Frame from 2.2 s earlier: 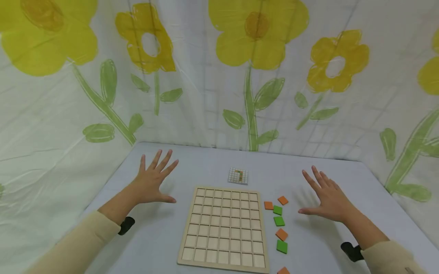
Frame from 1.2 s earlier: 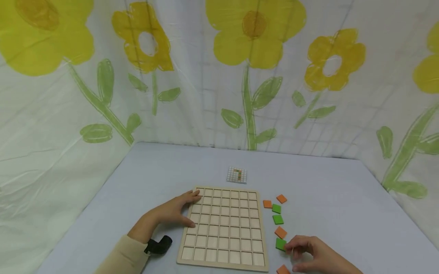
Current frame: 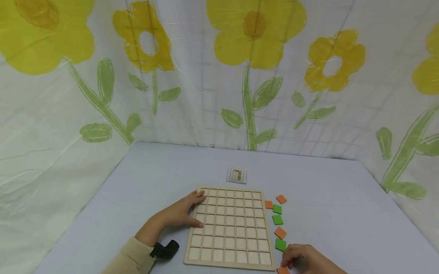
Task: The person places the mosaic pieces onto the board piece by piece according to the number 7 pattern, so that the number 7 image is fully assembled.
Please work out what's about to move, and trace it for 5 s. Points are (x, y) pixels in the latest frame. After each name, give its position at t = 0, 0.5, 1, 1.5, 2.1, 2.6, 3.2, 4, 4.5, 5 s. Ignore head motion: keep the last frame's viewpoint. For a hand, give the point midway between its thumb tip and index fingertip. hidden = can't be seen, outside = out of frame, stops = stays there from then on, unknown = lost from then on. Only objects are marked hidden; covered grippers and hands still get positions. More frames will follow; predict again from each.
orange square tile: (283, 270) (280, 257) (261, 228) (237, 205) (222, 197) (222, 199) stops
right hand: (280, 272) (279, 258) (259, 228) (235, 207) (220, 198) (220, 200) (219, 201) (220, 199) (236, 199) (261, 223)

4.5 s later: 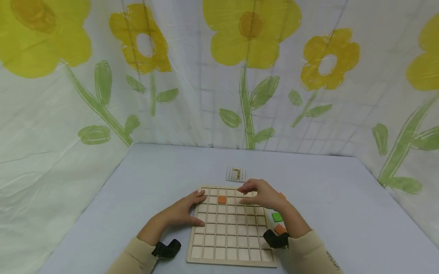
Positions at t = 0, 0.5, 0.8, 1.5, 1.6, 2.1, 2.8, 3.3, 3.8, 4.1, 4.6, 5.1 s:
green square tile: (280, 241) (280, 241) (280, 241) (280, 241) (280, 241) (281, 242) (280, 242) (275, 232) (264, 221) (252, 214) (238, 203) (231, 198)
right hand: (235, 197) (260, 220) (272, 228) (280, 243) (280, 243) (279, 243) (279, 245) (273, 234) (263, 221) (251, 214) (237, 204) (229, 199)

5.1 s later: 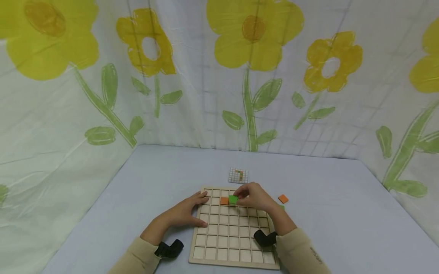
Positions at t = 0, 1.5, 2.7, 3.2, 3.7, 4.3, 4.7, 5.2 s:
right hand: (231, 200) (232, 203) (234, 200) (254, 212) (267, 221) (278, 231) (279, 233) (280, 233)

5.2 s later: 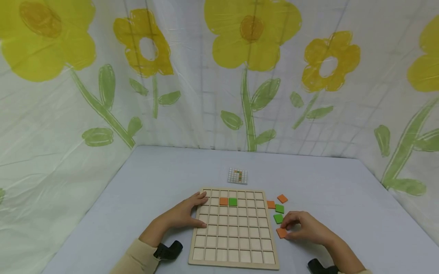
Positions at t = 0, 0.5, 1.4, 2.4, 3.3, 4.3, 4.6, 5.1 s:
orange square tile: (282, 233) (282, 232) (271, 214) (250, 202) (242, 201) stops
right hand: (280, 233) (280, 233) (270, 216) (247, 203) (239, 201) (239, 203) (239, 204) (245, 199)

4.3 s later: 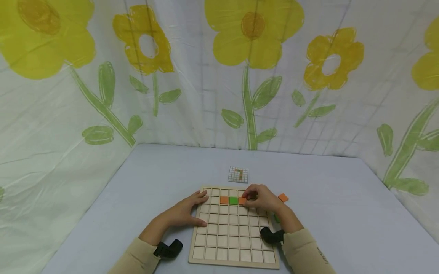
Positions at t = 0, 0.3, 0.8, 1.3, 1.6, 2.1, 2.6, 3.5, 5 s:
green square tile: (276, 218) (276, 218) (276, 218) (276, 218) (276, 218) (276, 218) (280, 218) (281, 218) (254, 205)
right hand: (240, 202) (239, 203) (245, 198) (260, 203) (266, 208) (275, 214) (277, 219) (278, 219) (252, 206)

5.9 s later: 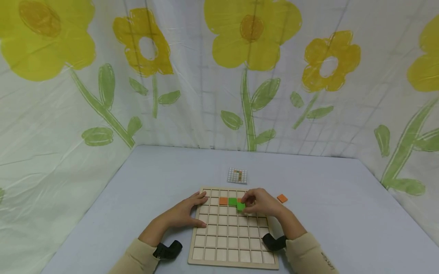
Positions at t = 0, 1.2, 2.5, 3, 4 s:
right hand: (239, 209) (250, 203) (280, 199) (281, 201) (276, 199)

